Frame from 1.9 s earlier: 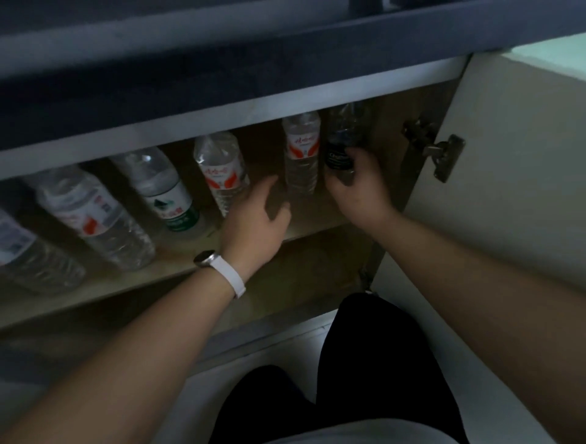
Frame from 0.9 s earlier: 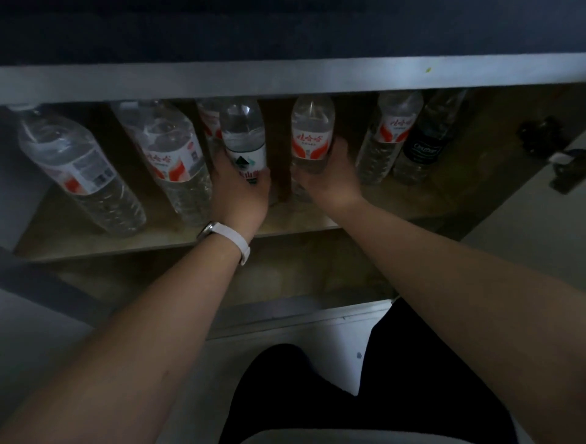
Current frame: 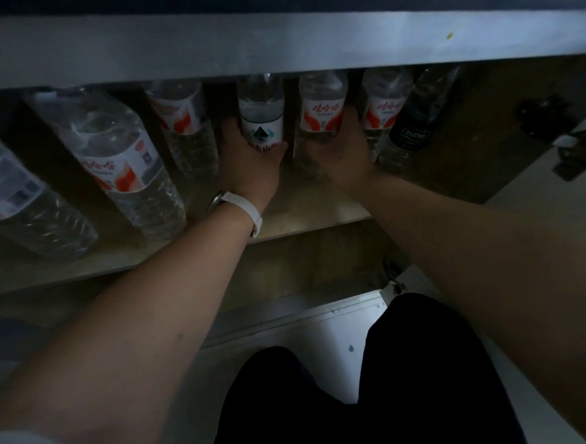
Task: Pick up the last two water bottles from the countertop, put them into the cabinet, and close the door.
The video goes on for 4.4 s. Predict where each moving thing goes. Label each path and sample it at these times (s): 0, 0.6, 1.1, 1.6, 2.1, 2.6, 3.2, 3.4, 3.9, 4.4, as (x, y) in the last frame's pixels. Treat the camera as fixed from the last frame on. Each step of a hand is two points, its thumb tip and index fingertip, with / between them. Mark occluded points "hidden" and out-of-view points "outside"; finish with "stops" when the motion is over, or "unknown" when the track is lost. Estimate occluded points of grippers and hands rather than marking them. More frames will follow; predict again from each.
red-label water bottle: (124, 165) (124, 165) (124, 165) (123, 163) (125, 160) (138, 148) (144, 138) (147, 135) (149, 127) (150, 135)
red-label water bottle: (183, 124) (183, 124) (183, 124) (183, 124) (185, 120) (204, 127) (204, 127) (206, 126) (209, 124) (204, 130)
left hand: (286, 140)/(245, 114) (283, 154)/(249, 126) (211, 222)/(180, 192) (162, 190)/(103, 169) (155, 181)/(107, 169) (169, 170)/(113, 151) (180, 172)/(130, 157) (182, 170)/(133, 157) (184, 161)/(132, 152) (155, 187)/(138, 175)
right hand: (299, 140)/(326, 110) (303, 146)/(319, 122) (270, 186)/(282, 149) (165, 168)/(190, 129) (156, 132)/(203, 114) (185, 152)/(214, 124) (185, 155)/(215, 136) (193, 158)/(218, 134) (200, 160)/(221, 129) (186, 160)/(209, 139)

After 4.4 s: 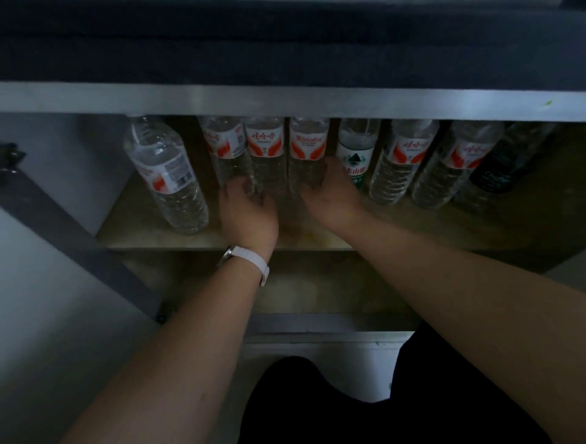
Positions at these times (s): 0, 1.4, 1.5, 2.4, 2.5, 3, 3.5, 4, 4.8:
red-label water bottle: (227, 149) (221, 149) (220, 147) (216, 144) (219, 145) (219, 144) (212, 145) (207, 148) (221, 154)
red-label water bottle: (168, 176) (161, 149) (161, 146) (156, 145) (156, 145) (156, 146) (156, 143) (152, 146) (174, 156)
left hand: (262, 190)/(250, 179) (190, 165)/(147, 152) (190, 162)/(147, 149) (189, 166)/(141, 147) (188, 165)/(142, 147) (188, 162)/(143, 147) (190, 158)/(145, 145) (190, 163)/(144, 145) (262, 263)/(248, 230)
right hand: (290, 173)/(307, 159) (216, 198)/(243, 153) (217, 199)/(243, 153) (209, 188)/(239, 148) (207, 183)/(242, 151) (210, 170)/(239, 157) (204, 171)/(232, 156) (202, 176)/(228, 159) (297, 237)/(303, 206)

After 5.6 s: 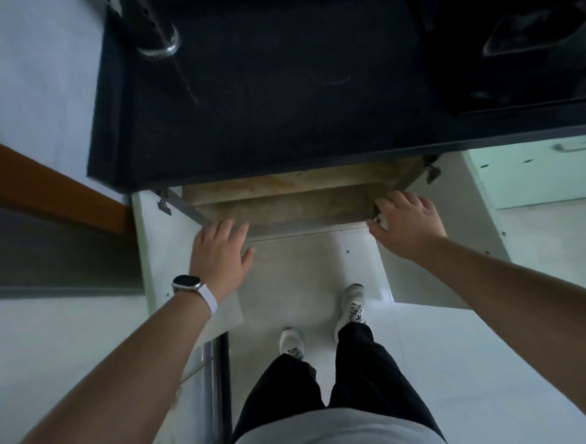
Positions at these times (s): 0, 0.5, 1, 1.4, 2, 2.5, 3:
pale green cabinet door: (174, 261) (174, 261) (194, 272) (216, 267) (224, 241) (216, 201) (225, 191)
pale green cabinet door: (449, 229) (449, 229) (446, 237) (420, 235) (403, 206) (393, 182) (388, 174)
left hand: (249, 248)/(241, 227) (192, 292)/(172, 264) (192, 324)/(171, 304) (237, 313)/(219, 290) (267, 289)/(262, 255) (275, 224)/(266, 174) (269, 176)/(270, 146)
right hand: (370, 219)/(380, 203) (451, 237)/(470, 215) (466, 262)/(479, 240) (422, 273)/(421, 245) (372, 243)/(372, 208) (340, 204)/(339, 153) (333, 170)/(333, 138)

